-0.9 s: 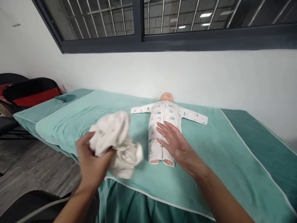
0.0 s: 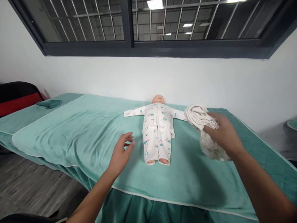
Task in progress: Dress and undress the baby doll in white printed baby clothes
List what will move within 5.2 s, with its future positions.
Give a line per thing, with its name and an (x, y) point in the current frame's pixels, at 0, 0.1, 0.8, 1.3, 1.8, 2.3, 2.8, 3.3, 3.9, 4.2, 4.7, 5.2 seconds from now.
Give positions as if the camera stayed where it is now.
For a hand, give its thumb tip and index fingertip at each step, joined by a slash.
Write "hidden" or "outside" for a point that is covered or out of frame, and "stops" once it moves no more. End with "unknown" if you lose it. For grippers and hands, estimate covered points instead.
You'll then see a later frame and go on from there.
cream baby garment bundle: (206, 130) (201, 137) (200, 131) stops
left hand: (133, 141)/(133, 133) (134, 141)/(135, 134) (158, 104)/(160, 102) (158, 104)/(161, 103) (157, 104)/(162, 103) (157, 105)/(160, 105) (157, 108)/(159, 108) (156, 108)/(160, 107) (155, 109)/(162, 109) (155, 109)/(161, 109) (155, 109)/(160, 109) (156, 110)/(159, 112)
right hand: (202, 125)/(203, 114) (198, 133)/(200, 125) (163, 105)/(162, 103) (163, 105)/(161, 103) (162, 106)/(160, 101) (163, 106)/(161, 102) (163, 110)/(161, 109) (164, 110)/(160, 110) (164, 110)/(161, 106) (163, 110)/(159, 108) (163, 110)/(160, 109) (164, 110)/(163, 109)

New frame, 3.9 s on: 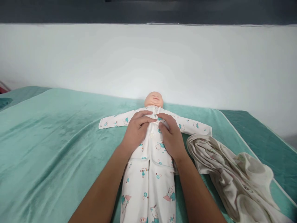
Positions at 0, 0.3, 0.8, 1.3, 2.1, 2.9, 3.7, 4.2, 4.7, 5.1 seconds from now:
left hand: (147, 121)/(158, 121) (147, 120)/(157, 121) (146, 120)/(156, 122) (148, 123)/(153, 127) (154, 136)/(149, 136) (154, 133)/(153, 137) (153, 137)/(150, 138) (153, 135)/(154, 136) (153, 135)/(154, 132) (154, 128)/(155, 120)
right hand: (162, 123)/(156, 115) (161, 123)/(153, 118) (160, 124)/(156, 121) (162, 123)/(160, 122) (157, 125)/(156, 137) (154, 127)/(153, 140) (153, 130)/(152, 141) (152, 130)/(151, 141) (153, 128)/(154, 138) (155, 126)/(152, 121)

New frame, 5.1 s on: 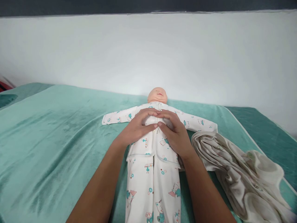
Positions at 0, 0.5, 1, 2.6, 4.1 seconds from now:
white printed baby shirt: (155, 133) (157, 133) (157, 133) (186, 139) (182, 143)
left hand: (159, 124)/(160, 116) (158, 126)/(161, 115) (157, 118)/(152, 119) (131, 114)/(133, 109) (129, 113)/(135, 107)
right hand: (160, 122)/(157, 117) (161, 119)/(163, 110) (169, 119)/(164, 113) unknown

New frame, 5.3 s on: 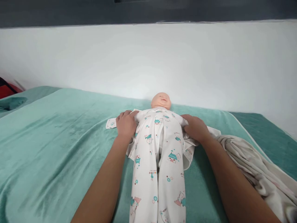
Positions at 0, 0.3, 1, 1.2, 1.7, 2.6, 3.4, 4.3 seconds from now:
white printed baby shirt: (188, 146) (187, 146) (129, 140) (128, 141) (130, 141) (130, 140) (196, 146) (201, 144)
left hand: (132, 116)/(138, 112) (133, 117)/(138, 112) (131, 115)/(137, 112) (131, 115)/(137, 113) (129, 116)/(135, 112) (127, 120)/(131, 117) (141, 121)/(149, 111) (185, 126)/(184, 123)
right hand: (189, 126)/(179, 119) (185, 126)/(178, 116) (146, 121)/(146, 116) (141, 120)/(141, 116) (140, 116)/(139, 115) (144, 116)/(142, 115) (191, 125)/(187, 117) (194, 124)/(190, 120)

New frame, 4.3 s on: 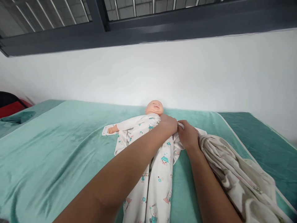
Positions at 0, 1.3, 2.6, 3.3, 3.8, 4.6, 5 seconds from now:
baby doll: (152, 138) (140, 134) (143, 134) stops
white printed baby shirt: (177, 142) (174, 142) (174, 149) stops
white printed baby pants: (151, 177) (151, 177) (151, 177) (141, 180) (143, 190) (138, 176) (138, 181)
left hand: (173, 128)/(173, 125) (157, 119)/(163, 115) (134, 121)/(136, 119) (140, 129)/(136, 130) (130, 142)/(128, 143) (128, 137)/(126, 138) (130, 150)/(127, 146)
right hand: (181, 126)/(178, 122) (185, 124)/(186, 120) (165, 123)/(165, 121) (146, 131)/(153, 130) (156, 143)/(166, 148) (159, 144)/(158, 146) (151, 157)/(156, 152)

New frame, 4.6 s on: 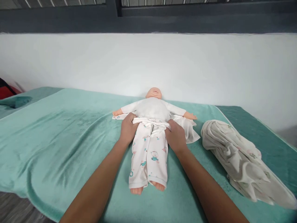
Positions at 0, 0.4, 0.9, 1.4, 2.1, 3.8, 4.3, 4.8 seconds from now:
white printed baby pants: (150, 152) (150, 156) (151, 155) (150, 159) (151, 159) (100, 200) hidden (113, 148)
left hand: (139, 121)/(136, 122) (143, 130)/(138, 129) (141, 128)/(133, 131) (140, 153)/(135, 149) (143, 179)/(145, 153) unknown
right hand: (168, 127)/(167, 129) (161, 137)/(165, 134) (169, 132)/(173, 135) (162, 157)/(167, 158) (152, 184)/(162, 157) unknown

